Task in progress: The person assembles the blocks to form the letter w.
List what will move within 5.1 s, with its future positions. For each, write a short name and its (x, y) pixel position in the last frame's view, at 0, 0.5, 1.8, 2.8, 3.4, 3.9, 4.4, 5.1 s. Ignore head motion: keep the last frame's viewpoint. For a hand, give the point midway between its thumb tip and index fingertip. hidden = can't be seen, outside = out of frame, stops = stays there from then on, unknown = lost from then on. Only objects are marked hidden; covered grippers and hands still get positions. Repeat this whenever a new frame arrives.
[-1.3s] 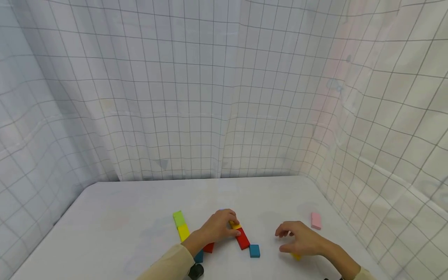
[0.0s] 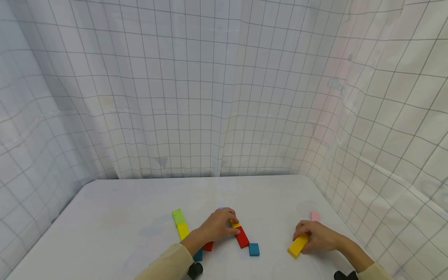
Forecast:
long yellow-orange block: (298, 245) (288, 241) (264, 233) stops
right hand: (290, 245) (279, 240) (255, 228) (255, 234) (255, 233) (262, 226) (276, 215) (292, 214)

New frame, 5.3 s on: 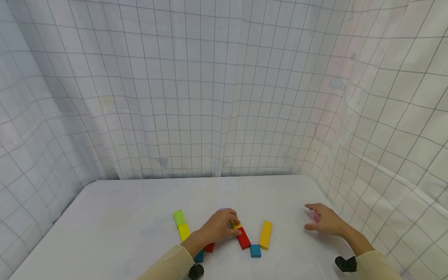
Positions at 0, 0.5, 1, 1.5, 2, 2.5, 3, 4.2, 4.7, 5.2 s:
pink block: (316, 218) (317, 220) (313, 219) (298, 216) (282, 213) (276, 213) (271, 213) stops
right hand: (297, 216) (308, 221) (305, 219) (290, 216) (273, 214) (266, 213) (262, 213) stops

